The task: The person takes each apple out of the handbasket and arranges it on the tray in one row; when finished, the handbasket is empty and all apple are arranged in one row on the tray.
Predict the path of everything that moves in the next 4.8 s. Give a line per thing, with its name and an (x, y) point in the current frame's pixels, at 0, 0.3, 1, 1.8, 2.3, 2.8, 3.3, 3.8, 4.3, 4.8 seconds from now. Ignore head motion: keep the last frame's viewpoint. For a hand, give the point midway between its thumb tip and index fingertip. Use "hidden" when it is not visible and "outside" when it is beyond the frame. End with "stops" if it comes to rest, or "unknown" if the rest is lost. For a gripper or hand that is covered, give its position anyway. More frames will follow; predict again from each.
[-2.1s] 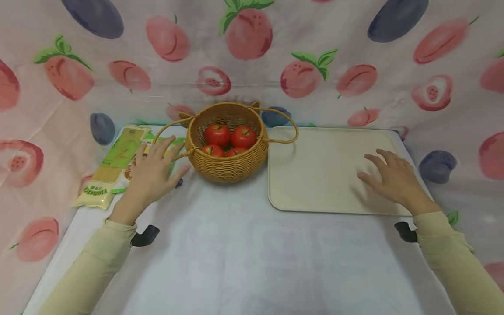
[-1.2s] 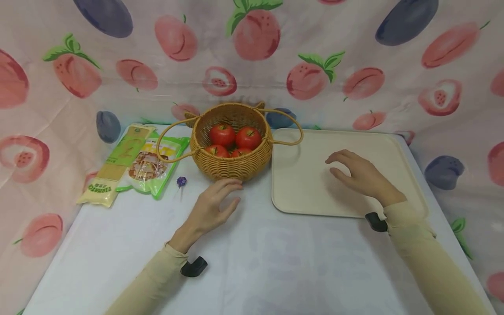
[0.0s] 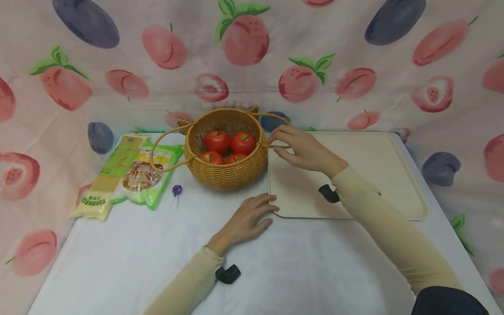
red apple: (235, 159) (235, 159) (235, 159) hidden hidden (230, 159) (229, 152) (230, 149) (234, 144) (241, 141)
right hand: (273, 148) (262, 146) (235, 154) (229, 166) unknown

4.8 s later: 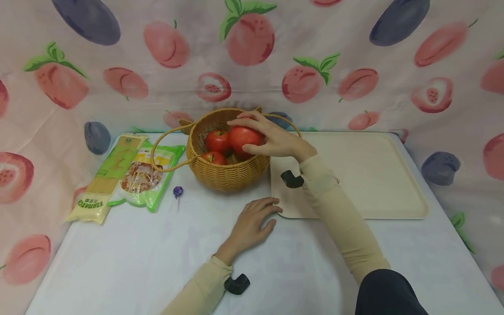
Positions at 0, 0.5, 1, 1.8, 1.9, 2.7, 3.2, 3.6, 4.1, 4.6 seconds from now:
red apple: (246, 140) (256, 133) (269, 133) (286, 132) (288, 132) (302, 134) (310, 137) (315, 138) (316, 141) (315, 145)
right hand: (237, 138) (249, 133) (263, 133) (283, 132) (285, 132) (300, 134) (307, 135) (311, 136) (313, 138) (310, 144)

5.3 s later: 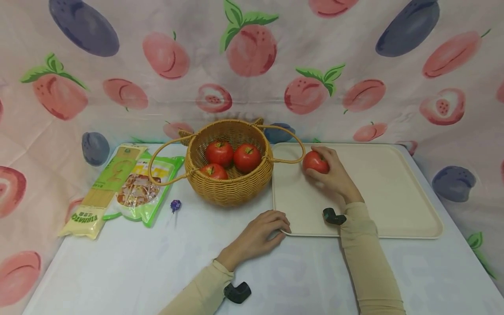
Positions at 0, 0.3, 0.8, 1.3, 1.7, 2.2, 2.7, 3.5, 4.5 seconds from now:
right hand: (310, 159) (310, 160) (309, 160) (315, 151) (311, 146) (297, 146) (288, 147) (271, 145) (246, 149)

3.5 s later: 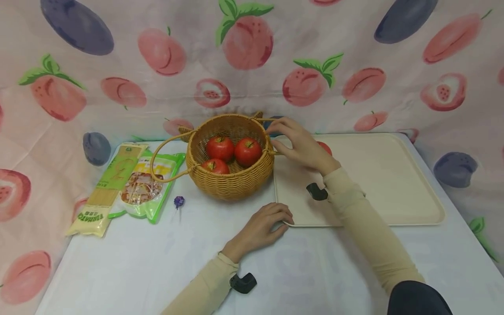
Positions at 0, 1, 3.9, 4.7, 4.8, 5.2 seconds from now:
red apple: (247, 152) (247, 152) (236, 162) (234, 157) (234, 156) (236, 152)
right hand: (271, 139) (246, 143) (230, 164) (229, 159) (229, 158) (229, 152)

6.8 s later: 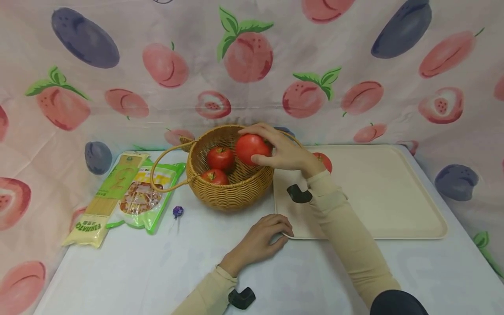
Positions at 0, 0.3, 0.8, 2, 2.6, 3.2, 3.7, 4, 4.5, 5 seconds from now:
red apple: (253, 150) (261, 147) (270, 147) (292, 157) (303, 158) (312, 157) (319, 158) (326, 157) (333, 155) (340, 156)
right hand: (247, 147) (256, 143) (264, 143) (290, 152) (301, 156) (308, 159) (316, 156) (323, 153) (335, 150) (338, 150)

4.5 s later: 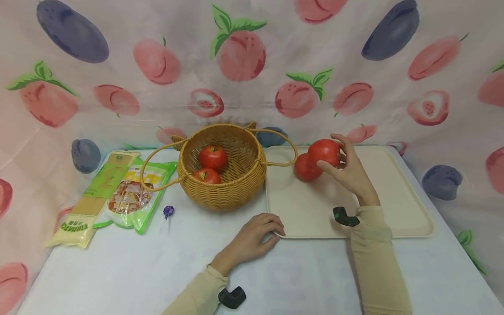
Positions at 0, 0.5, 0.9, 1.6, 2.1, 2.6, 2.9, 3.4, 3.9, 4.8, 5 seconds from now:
red apple: (324, 155) (332, 155) (336, 154) (338, 160) (337, 163) stops
right hand: (327, 150) (330, 150) (334, 150) (337, 154) (334, 158) (331, 160) (333, 159) (336, 155) (321, 148) (264, 152) (257, 154)

